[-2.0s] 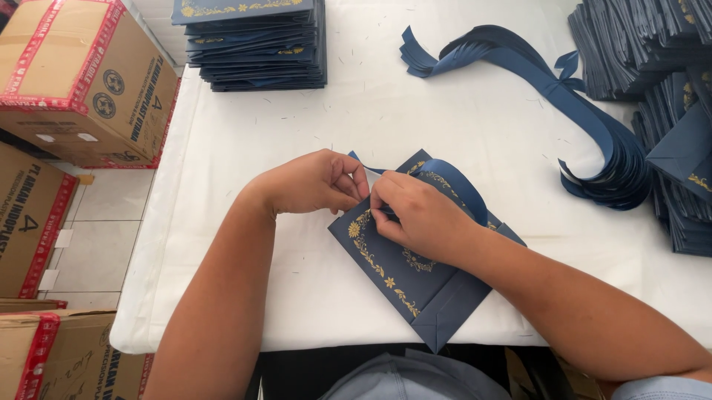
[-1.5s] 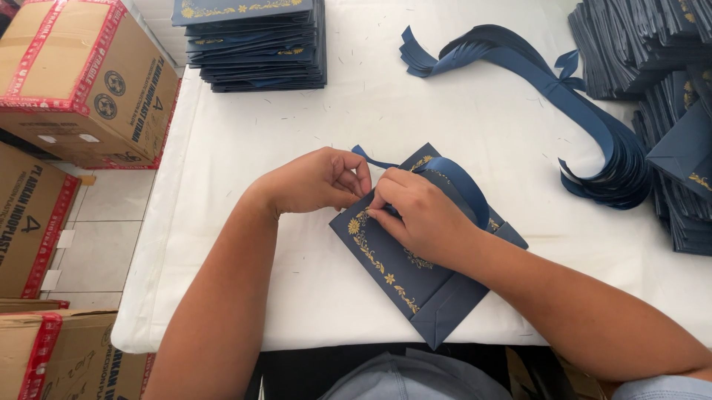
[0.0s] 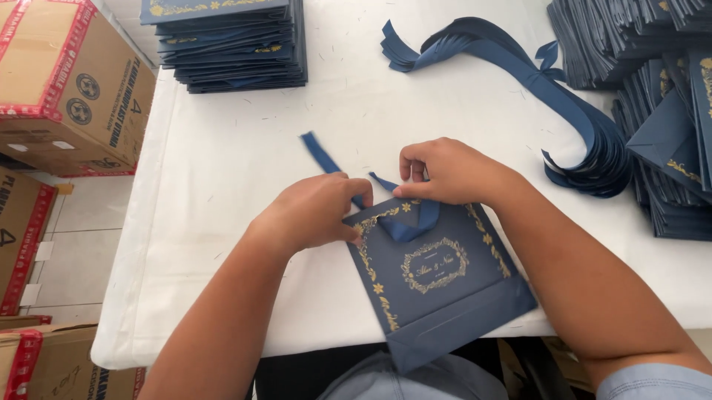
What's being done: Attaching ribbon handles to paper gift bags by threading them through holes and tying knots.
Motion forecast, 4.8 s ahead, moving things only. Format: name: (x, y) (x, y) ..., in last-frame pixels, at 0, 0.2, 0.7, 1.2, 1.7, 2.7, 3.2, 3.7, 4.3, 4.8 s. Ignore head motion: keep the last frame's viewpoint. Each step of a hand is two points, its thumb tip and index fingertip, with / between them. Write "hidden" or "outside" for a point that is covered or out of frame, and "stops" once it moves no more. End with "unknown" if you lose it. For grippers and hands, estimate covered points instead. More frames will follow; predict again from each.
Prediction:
navy paper gift bag with gold floral print: (436, 269) (433, 275) (433, 283) (434, 284) (433, 283) (427, 283) stops
navy satin ribbon: (405, 230) (409, 228) (423, 229) (425, 217) (419, 217) (405, 214) stops
left hand: (354, 241)/(365, 207) (380, 244)/(387, 195) (390, 270)/(393, 204) (389, 273)/(400, 205) (406, 234)/(405, 211) (384, 172)/(355, 183) (385, 176)/(359, 187) (363, 179)/(355, 185) (363, 173)/(354, 173) (385, 151)/(356, 151)
right hand: (397, 189)/(406, 183) (408, 180)/(418, 186) (412, 198)/(421, 197) (435, 120)/(439, 123) (443, 219)/(444, 207) (429, 162)/(451, 175) (424, 167)/(437, 177) (422, 174)/(432, 186) (422, 177)/(437, 197) (406, 152)/(420, 145)

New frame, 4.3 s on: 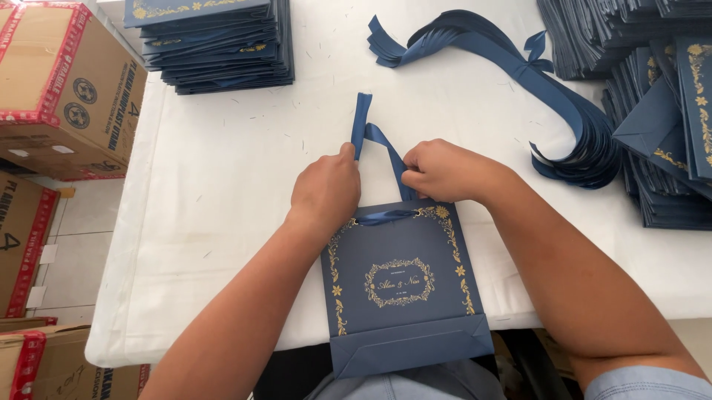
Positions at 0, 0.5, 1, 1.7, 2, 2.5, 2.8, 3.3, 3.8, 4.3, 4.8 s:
navy satin ribbon: (386, 211) (387, 211) (398, 173) (385, 158) (392, 158) stops
left hand: (347, 171)/(340, 171) (368, 148)/(340, 150) (373, 131)/(365, 127) (381, 119)/(384, 115) (393, 117)/(392, 119) (387, 114)/(392, 122) (383, 112)/(388, 116) (383, 104)/(382, 106) (382, 116)/(388, 104) (386, 121)/(390, 111) (383, 117)/(391, 105)
right hand: (407, 174)/(422, 194) (391, 149)/(404, 142) (399, 126)/(392, 122) (389, 119)/(394, 130) (391, 113)/(404, 124) (387, 117)/(398, 118) (387, 118)/(393, 119) (390, 114)/(389, 119) (394, 113)/(392, 119) (385, 124)/(384, 128) (391, 117)/(390, 123)

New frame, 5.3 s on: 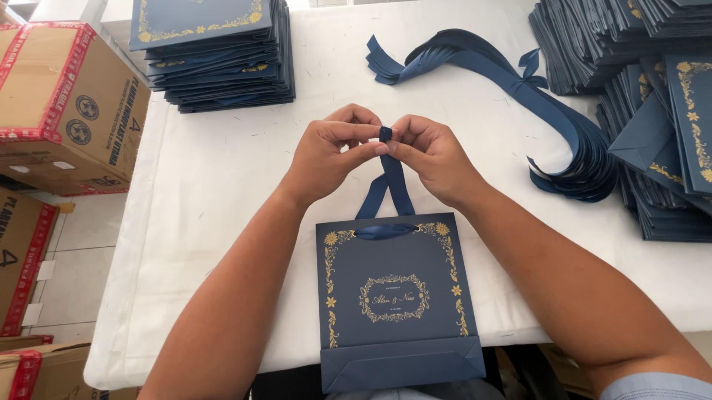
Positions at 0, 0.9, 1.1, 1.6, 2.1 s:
left hand: (388, 148)/(391, 129) (379, 115)/(381, 122) (381, 118)/(381, 120) (378, 116)/(386, 114) (382, 126)/(383, 121)

